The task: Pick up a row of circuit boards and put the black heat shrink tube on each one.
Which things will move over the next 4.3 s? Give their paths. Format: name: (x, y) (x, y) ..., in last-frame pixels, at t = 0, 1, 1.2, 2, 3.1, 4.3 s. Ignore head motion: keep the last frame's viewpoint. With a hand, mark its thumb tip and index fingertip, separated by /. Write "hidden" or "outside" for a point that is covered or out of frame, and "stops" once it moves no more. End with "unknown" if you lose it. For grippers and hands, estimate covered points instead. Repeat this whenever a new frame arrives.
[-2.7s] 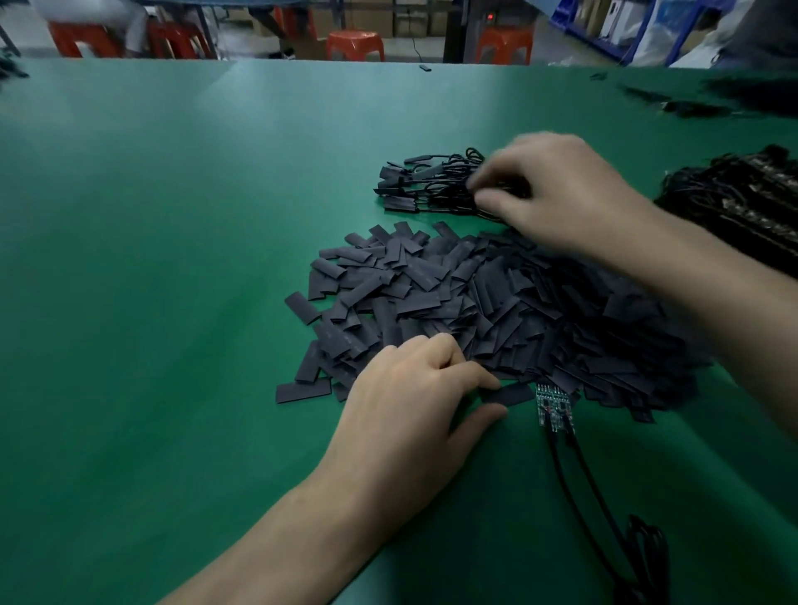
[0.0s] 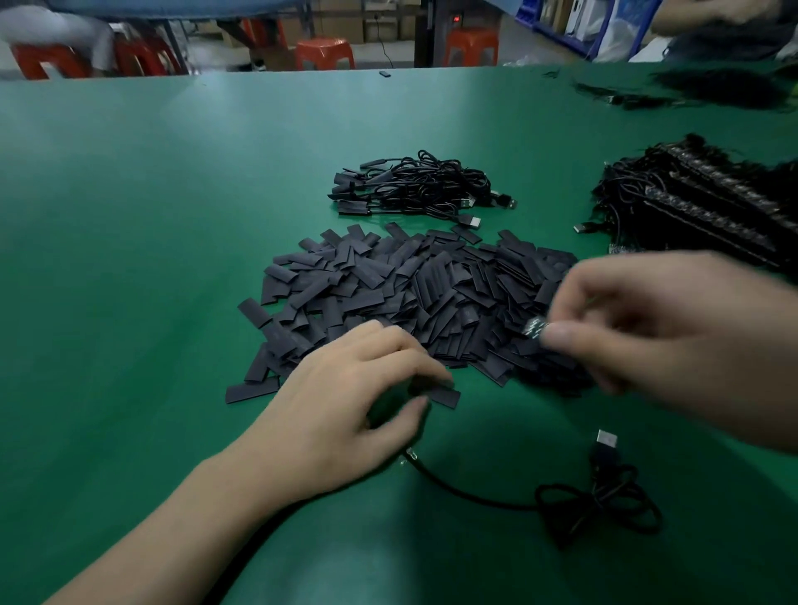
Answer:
small circuit board with black USB cable: (536, 329) (475, 368) (477, 345) (465, 378) (466, 376) (458, 376)
black heat shrink tube: (439, 395) (433, 377) (421, 363) (434, 381) stops
left hand: (428, 399)/(447, 380) (450, 386)/(443, 358) (436, 375)/(426, 347) (443, 389)/(436, 365) (433, 370)/(429, 360) (439, 381)/(438, 358)
right hand: (531, 331)/(541, 340) (452, 370)/(460, 402) (488, 322)/(463, 370) (467, 370)/(473, 405) (478, 371)/(472, 384) (470, 371)/(469, 374)

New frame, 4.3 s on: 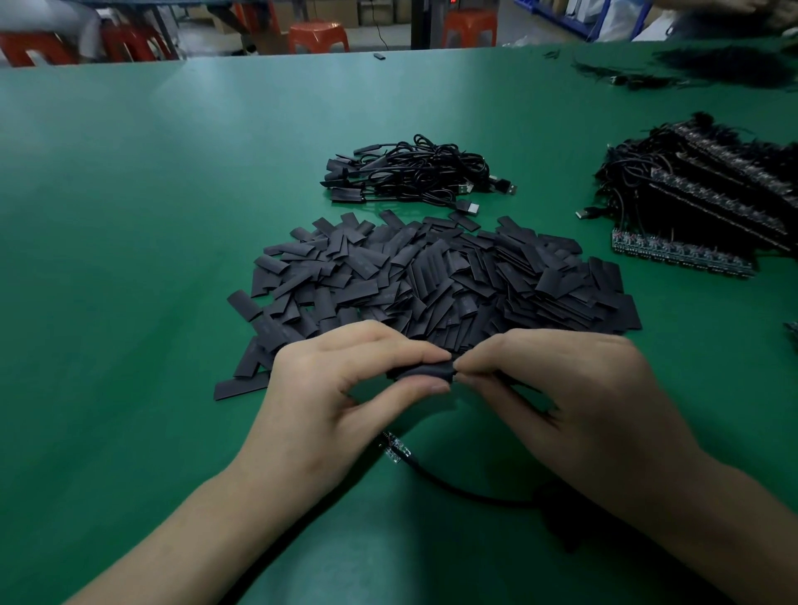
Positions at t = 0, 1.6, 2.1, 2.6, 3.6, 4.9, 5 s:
small circuit board with black USB cable: (454, 369) (440, 359) (447, 374) (454, 378) (440, 362) hidden hidden
black heat shrink tube: (424, 372) (425, 328) (437, 339) (443, 345) (412, 318) hidden hidden
left hand: (435, 374)/(434, 351) (445, 359)/(409, 283) (453, 376)/(422, 280) (466, 385)/(432, 289) (427, 341)/(386, 265) unknown
right hand: (467, 364)/(466, 367) (457, 375)/(451, 372) (458, 365)/(456, 356) (466, 301)/(460, 307) (451, 379)/(445, 385) unknown

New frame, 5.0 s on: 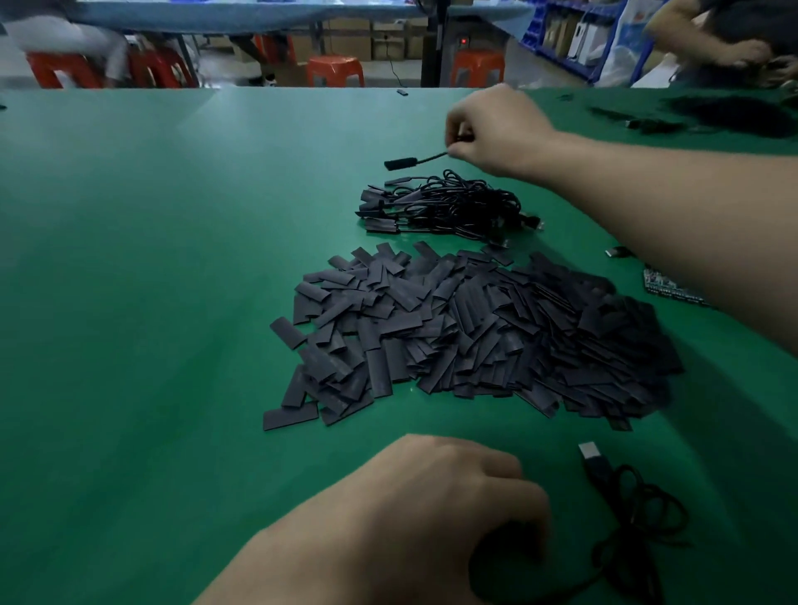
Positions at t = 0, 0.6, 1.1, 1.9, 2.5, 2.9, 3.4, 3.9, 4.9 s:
small circuit board with black USB cable: hidden (483, 390) (497, 385) (495, 364) (509, 377) (519, 376) (528, 362) (528, 385) (525, 440)
black heat shrink tube: hidden hidden hidden (438, 348) (476, 415) (482, 383) (472, 372) (476, 381) (489, 435)

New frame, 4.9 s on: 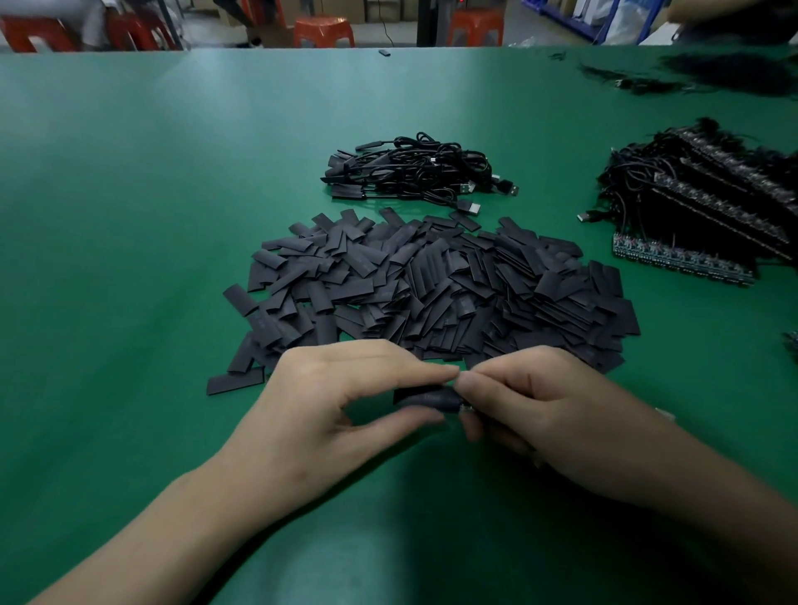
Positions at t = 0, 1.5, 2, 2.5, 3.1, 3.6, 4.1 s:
small circuit board with black USB cable: (465, 404) (444, 380) (441, 374) (445, 354) (434, 352) (423, 354) hidden
black heat shrink tube: (428, 399) (404, 377) (398, 370) (416, 333) (412, 320) (393, 310) hidden
left hand: (438, 402)/(447, 363) (434, 390)/(435, 345) (433, 384)/(434, 338) (411, 339)/(396, 291) (419, 346)/(390, 264) (404, 335)/(372, 253) (386, 319)/(356, 263)
right hand: (449, 373)/(462, 435) (450, 382)/(454, 391) (452, 377)/(454, 396) (450, 362)/(454, 370) (446, 373)/(435, 359) (431, 383)/(428, 357) (512, 316)/(520, 335)

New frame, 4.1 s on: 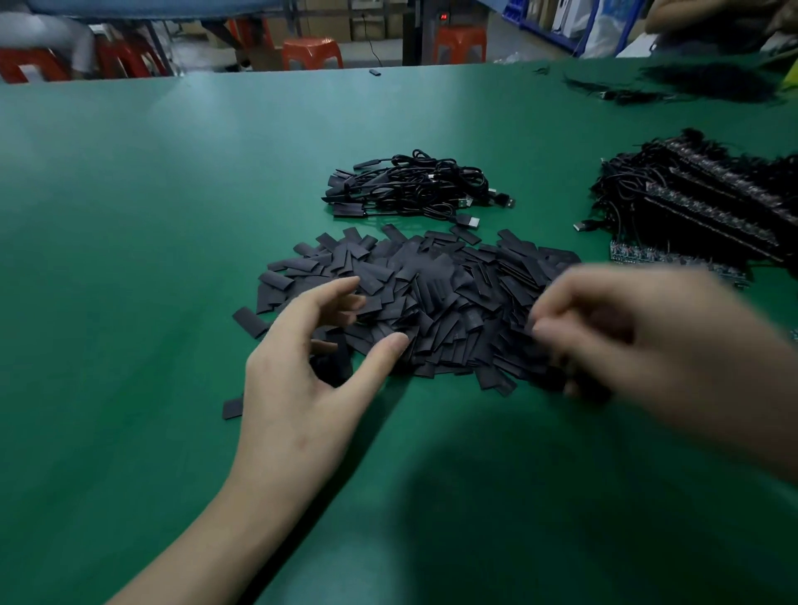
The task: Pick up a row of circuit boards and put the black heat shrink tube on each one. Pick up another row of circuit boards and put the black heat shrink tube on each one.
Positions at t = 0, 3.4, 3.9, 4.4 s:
left hand: (401, 337)/(367, 283) (797, 159)/(770, 125) unknown

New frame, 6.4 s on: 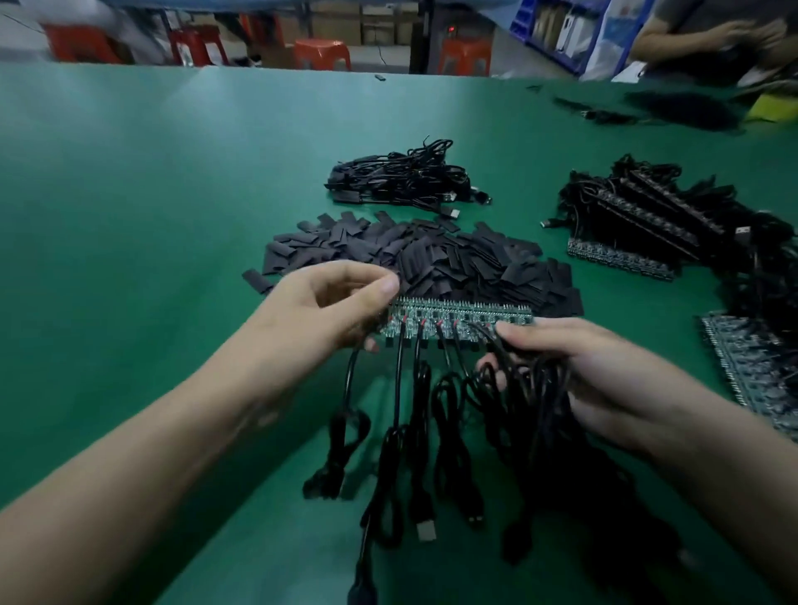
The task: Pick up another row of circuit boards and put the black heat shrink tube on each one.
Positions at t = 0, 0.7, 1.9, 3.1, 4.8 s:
row of circuit boards with black cables: (455, 321) (427, 327) (412, 369) (431, 370) (431, 370)
small circuit board with black USB cable: hidden hidden (382, 299) (444, 295) (429, 343)
black heat shrink tube: hidden hidden hidden (431, 305) (400, 338)
left hand: (401, 283)/(406, 292) (393, 336)/(398, 314) (383, 306)/(385, 282) (367, 288)/(396, 366) (419, 342)/(410, 328)
right hand: (496, 345)/(487, 352) (408, 329)/(412, 330) (373, 327)/(371, 325) (437, 304)/(446, 329) (429, 336)/(438, 377)

